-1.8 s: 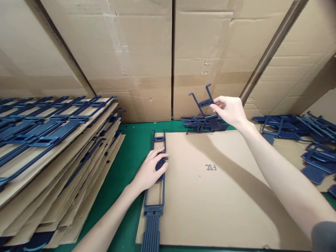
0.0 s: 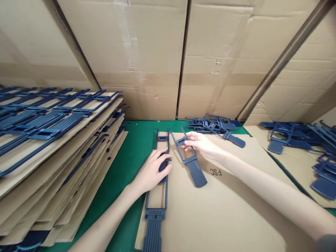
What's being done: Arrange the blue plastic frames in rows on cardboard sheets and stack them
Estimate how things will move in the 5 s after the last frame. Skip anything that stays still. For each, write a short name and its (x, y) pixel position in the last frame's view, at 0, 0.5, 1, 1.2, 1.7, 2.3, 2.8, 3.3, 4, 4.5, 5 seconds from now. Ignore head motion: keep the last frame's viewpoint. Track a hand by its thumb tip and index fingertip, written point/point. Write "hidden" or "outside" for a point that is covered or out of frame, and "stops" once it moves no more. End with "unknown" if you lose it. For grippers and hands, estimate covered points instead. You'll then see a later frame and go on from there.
blue plastic frame: (189, 159) (190, 159) (188, 158) (185, 156) stops
blue plastic frame: (226, 134) (226, 134) (226, 134) (226, 134) (226, 134) (226, 134) (227, 135) (218, 146) (192, 177) (189, 183) (186, 193)
left hand: (170, 166)/(173, 159) (170, 167)/(173, 156) (170, 165)/(174, 154) (170, 161)/(174, 151) (165, 157)/(170, 154) (163, 158)/(171, 158) (156, 150)/(157, 143) (155, 149)/(156, 144) (154, 145)/(158, 146) (163, 153)/(163, 143) (165, 159)/(166, 156)
right hand: (183, 144)/(184, 139) (190, 146)/(185, 147) (188, 149)/(179, 149) (188, 148)/(179, 145) (185, 148)/(180, 147) (187, 146)/(180, 144) (216, 134)/(221, 129) unknown

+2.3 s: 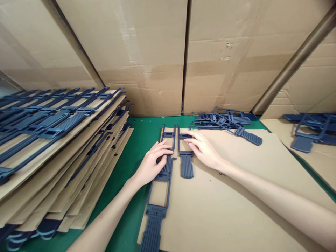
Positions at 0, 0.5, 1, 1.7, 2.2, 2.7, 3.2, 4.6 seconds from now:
blue plastic frame: (239, 130) (238, 130) (226, 143) (193, 177) (190, 184) (186, 195) (208, 179) (200, 198)
left hand: (166, 155)/(175, 155) (159, 147)/(161, 140) (158, 145)/(159, 140) (155, 142)/(160, 143) (165, 150)/(165, 140) (166, 157)/(168, 154) (161, 149)/(164, 147) (169, 158)/(174, 156)
right hand: (191, 143)/(184, 141) (226, 129)/(232, 123) unknown

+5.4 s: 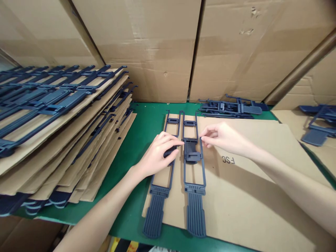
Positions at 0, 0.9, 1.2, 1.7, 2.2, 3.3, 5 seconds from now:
blue plastic frame: (194, 182) (195, 195) (186, 191) stops
left hand: (177, 151)/(185, 146) (177, 149)/(181, 149) (176, 148)/(182, 146) (175, 148)/(182, 145) (175, 148)/(182, 144) (177, 152)/(184, 141) (170, 141)/(173, 130)
right hand: (203, 139)/(202, 141) (205, 151)/(214, 155) (202, 151)/(211, 155) (202, 151)/(210, 155) (201, 151)/(209, 155) (196, 156)/(192, 153) (234, 142)/(227, 127)

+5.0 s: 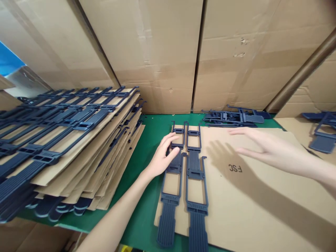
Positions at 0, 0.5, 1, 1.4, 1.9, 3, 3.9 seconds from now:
blue plastic frame: hidden hidden hidden (234, 123) (233, 119) (248, 153) (214, 153)
left hand: (178, 149)/(180, 139) (167, 141)/(166, 134) (166, 142)/(166, 136) (166, 143)/(166, 137) (167, 141)/(166, 136) (169, 141)/(167, 137) (170, 141)/(169, 137)

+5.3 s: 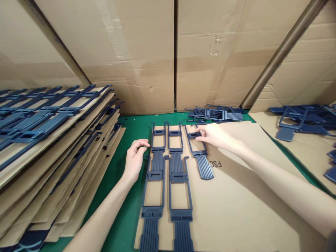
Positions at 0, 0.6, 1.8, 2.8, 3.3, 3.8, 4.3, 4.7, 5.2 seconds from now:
blue plastic frame: hidden hidden (218, 116) (222, 116) (236, 114) (240, 105) (216, 135) (214, 160) (219, 176)
left hand: (147, 147)/(149, 148) (145, 150)/(146, 154) (206, 181)/(210, 151) (206, 177)/(208, 151) (205, 177)/(208, 151) (205, 176)/(208, 151) (197, 132)/(198, 123) (203, 137)/(200, 144) (214, 152)/(206, 158)
right hand: (197, 138)/(196, 136) (197, 130)/(197, 128) (213, 121)/(213, 124) (219, 111)/(220, 115) (232, 103)/(232, 109) (236, 91)/(232, 98) (209, 118)/(211, 120) (204, 124)/(208, 130) (219, 133)/(220, 131)

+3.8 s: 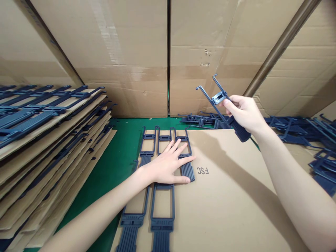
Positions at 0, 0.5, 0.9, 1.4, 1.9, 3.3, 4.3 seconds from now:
blue plastic frame: (227, 114) (203, 143) (199, 167) (203, 184) (206, 190) (197, 214) (192, 211)
left hand: (191, 184)/(196, 158) (183, 139)/(186, 130) (188, 144)/(186, 151) (198, 160)/(192, 165) (189, 165)/(189, 164) (165, 176)/(177, 158) (135, 149)/(132, 152)
right hand: (223, 101)/(220, 107) (194, 125)/(197, 127) (189, 131)/(195, 137) (204, 140)/(206, 138) (202, 167)/(202, 165) (190, 191)/(186, 188) (269, 180)/(269, 177)

